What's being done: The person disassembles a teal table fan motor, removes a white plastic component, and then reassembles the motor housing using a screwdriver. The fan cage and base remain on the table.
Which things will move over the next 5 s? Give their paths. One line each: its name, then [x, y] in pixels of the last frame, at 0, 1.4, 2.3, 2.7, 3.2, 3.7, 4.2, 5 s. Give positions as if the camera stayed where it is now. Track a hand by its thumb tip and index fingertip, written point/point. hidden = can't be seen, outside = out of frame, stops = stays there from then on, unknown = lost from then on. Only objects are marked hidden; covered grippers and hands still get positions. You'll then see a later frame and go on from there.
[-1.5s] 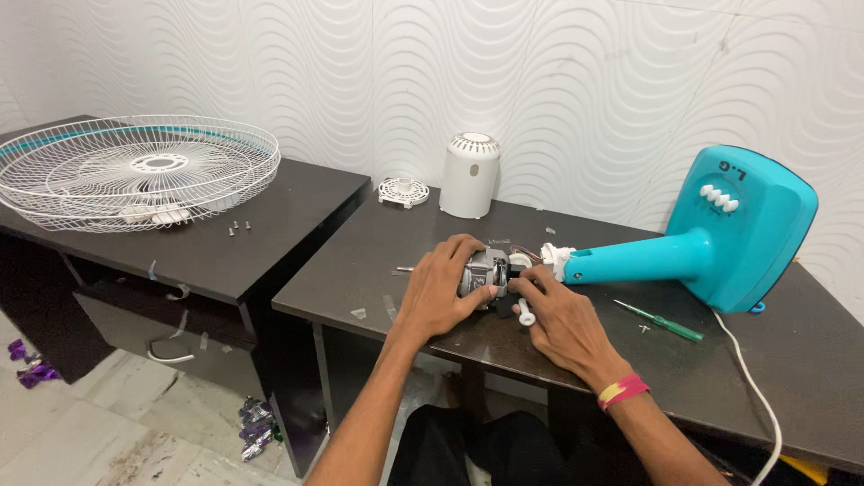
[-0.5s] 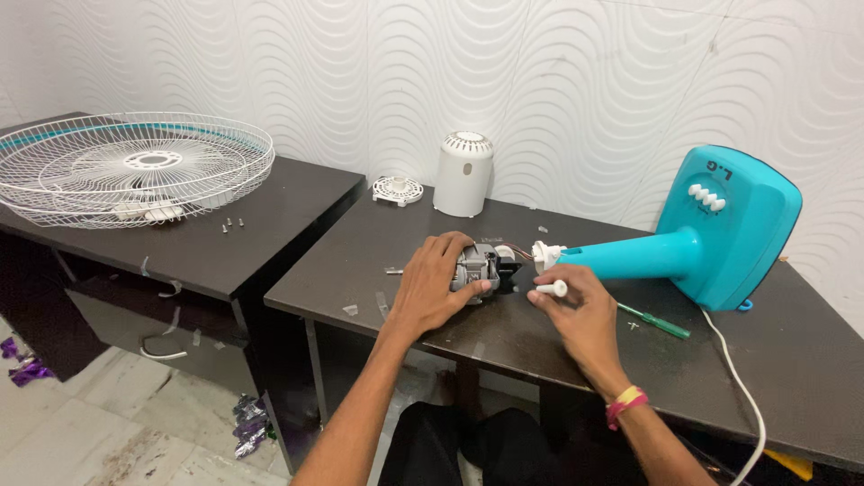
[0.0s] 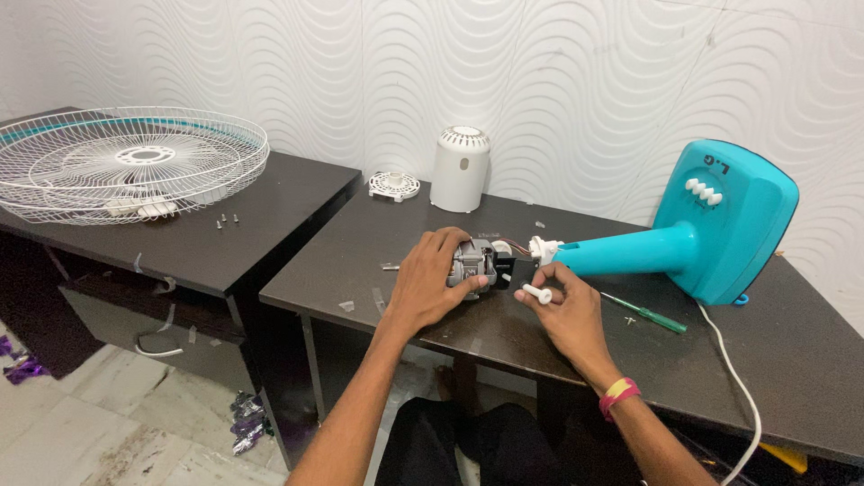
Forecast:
white oscillation knob with black gearbox cover: [536, 293] [507, 317] [516, 300] [514, 301] [513, 302] [511, 298] stops
left hand: [489, 281]/[465, 239] [488, 281]/[465, 238] [491, 296]/[466, 240] [501, 307]/[465, 243] [495, 304]/[468, 243] [487, 297]/[470, 239] [487, 295]/[469, 237] [481, 292]/[469, 242]
right hand: [519, 295]/[536, 290] [516, 310]/[517, 300] [516, 298]/[523, 285] [518, 303]/[522, 286] [521, 317]/[528, 277] [502, 324]/[520, 262] [505, 313]/[519, 261] [506, 307]/[517, 259]

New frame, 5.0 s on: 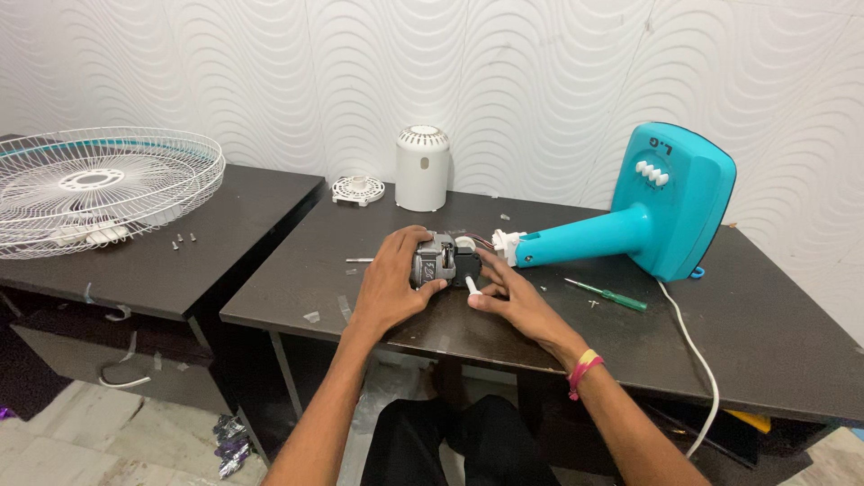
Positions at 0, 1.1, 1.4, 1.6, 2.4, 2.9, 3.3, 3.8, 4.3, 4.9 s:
white oscillation knob with black gearbox cover: [471, 286] [446, 315] [432, 315] [441, 314] [450, 311] [450, 308] stops
small silver screw: [593, 304] [593, 304] [592, 302] [592, 301] [590, 298] [459, 266] stops
left hand: [443, 286]/[426, 238] [455, 290]/[441, 252] [445, 287]/[438, 253] [443, 285]/[438, 249] [445, 285]/[433, 248] stops
right hand: [469, 299]/[478, 251] [470, 311]/[480, 273] [541, 277]/[540, 271] [600, 281]/[597, 274] [591, 294]/[592, 288] [465, 265]/[469, 258] [463, 263]/[468, 264] [456, 260]/[468, 262] [454, 260]/[463, 261] [462, 256]/[469, 261]

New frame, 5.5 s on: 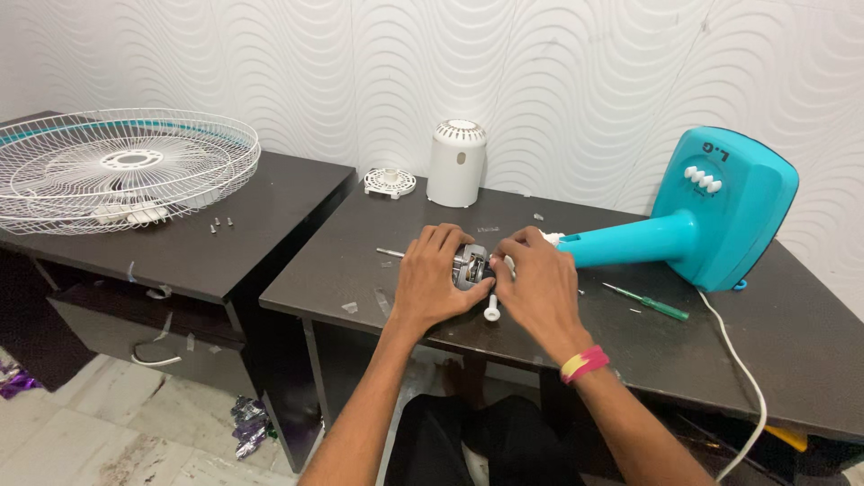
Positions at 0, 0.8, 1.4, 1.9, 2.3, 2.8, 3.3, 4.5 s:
right hand: [495, 261]/[501, 259] [497, 259]/[502, 262] [497, 261]/[503, 259] [496, 259]/[502, 260] [509, 269]/[498, 259] [509, 294]/[499, 251] [506, 268]/[502, 262] [495, 262]/[503, 263]

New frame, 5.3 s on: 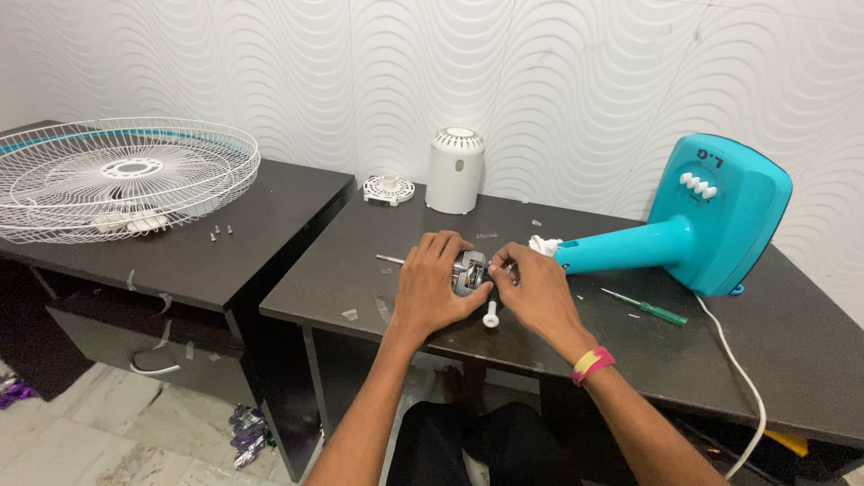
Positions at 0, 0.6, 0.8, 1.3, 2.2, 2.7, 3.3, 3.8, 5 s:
white oscillation knob with black gearbox cover: [491, 312] [491, 312] [489, 312] [489, 312] [487, 311] [483, 313] [469, 304] [468, 301] [484, 293]
left hand: [486, 288]/[466, 250] [485, 287]/[465, 249] [484, 287]/[464, 249] [484, 286]/[463, 249] [483, 287]/[464, 249] [483, 287]/[467, 249] [467, 274]/[465, 238] [470, 275]/[457, 243] [483, 269]/[484, 261]
right hand: [492, 269]/[498, 268] [495, 269]/[497, 268] [493, 268]/[496, 267] [493, 268]/[498, 269] [495, 269]/[496, 265] [495, 270]/[497, 264] [499, 297]/[503, 277] [575, 306]/[578, 291] [578, 301]/[581, 301]

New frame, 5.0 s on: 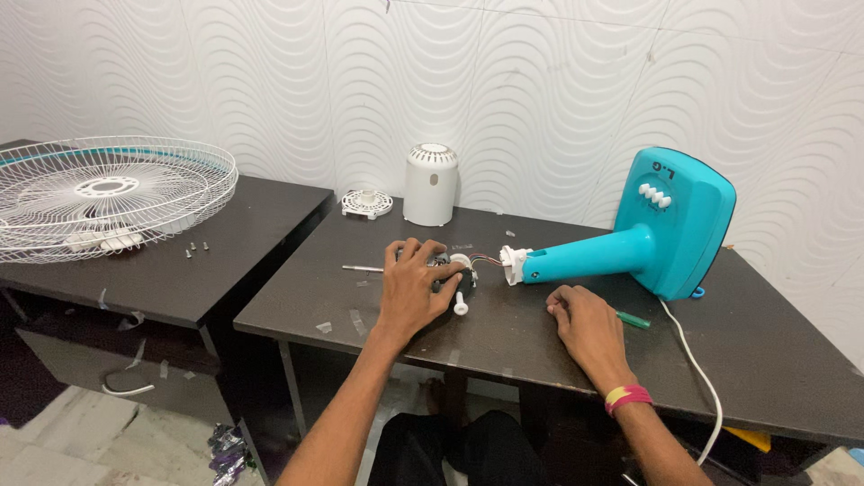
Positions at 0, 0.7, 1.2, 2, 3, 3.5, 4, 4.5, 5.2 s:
grey metal fan motor: [432, 270] [431, 269] [431, 269] [420, 258] [414, 261] stops
white oscillation knob with black gearbox cover: [460, 301] [461, 300] [458, 301] [433, 295] stops
short silver screw: [549, 305] [551, 307] [550, 311] [545, 312] [547, 302] [508, 292] [212, 283] [191, 274] [189, 274]
left hand: [459, 278]/[460, 269] [457, 277]/[459, 267] [455, 277]/[457, 269] [450, 277]/[450, 266] [543, 301]/[546, 292] [507, 292]/[504, 282] [212, 285]/[206, 276] [188, 277]/[185, 270] [190, 256]/[187, 252]
right hand: [552, 307]/[555, 306] [553, 309]/[558, 312] [553, 313]/[558, 312] [547, 313]/[550, 312] [549, 303]/[558, 291] [549, 301]/[548, 296] [531, 316]/[533, 305] stops

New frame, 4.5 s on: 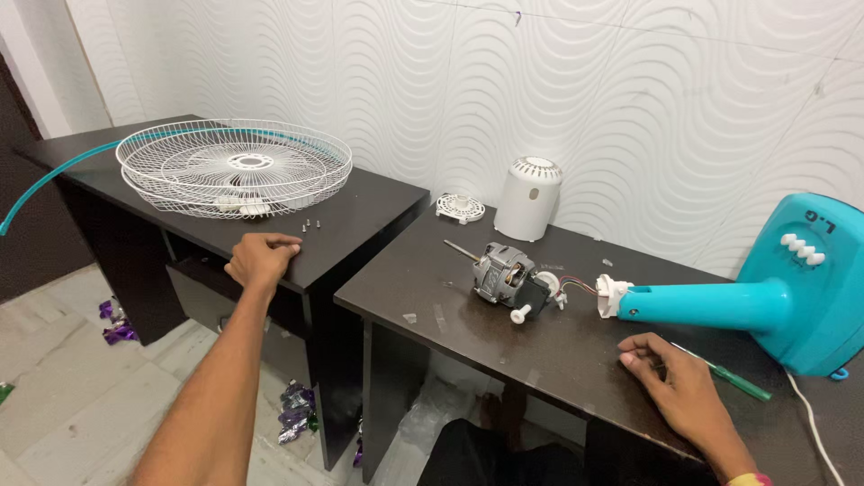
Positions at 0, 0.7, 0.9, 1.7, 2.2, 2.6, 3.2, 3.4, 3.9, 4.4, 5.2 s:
grey metal fan motor: [502, 273] [502, 273] [502, 273] [517, 264] [521, 256] stops
white oscillation knob with black gearbox cover: [522, 312] [522, 312] [522, 312] [526, 300] [517, 282] [510, 288] stops
teal fan base with stand: [783, 297] [783, 297] [783, 297] [783, 297] [783, 297] [783, 297] [798, 303] [810, 311] [819, 361] [815, 346] [807, 273]
left hand: [296, 249]/[294, 242] [304, 231]/[302, 227] [419, 255]/[415, 241] [520, 312]/[534, 266] [530, 299]/[529, 250] [569, 309]/[563, 258] [617, 328]/[633, 297] [608, 330]/[628, 304] [603, 322]/[624, 307] [635, 328]/[616, 322] [627, 333]/[611, 272]
right hand: [620, 354]/[627, 347] [619, 356]/[624, 348] [624, 360]/[625, 347] [625, 359]/[627, 353] [626, 361]/[628, 354] [625, 360]/[628, 353] [677, 352]/[689, 348] [688, 356]/[717, 350] [703, 345]/[723, 359] [693, 339]/[763, 347] [734, 279]/[723, 266]

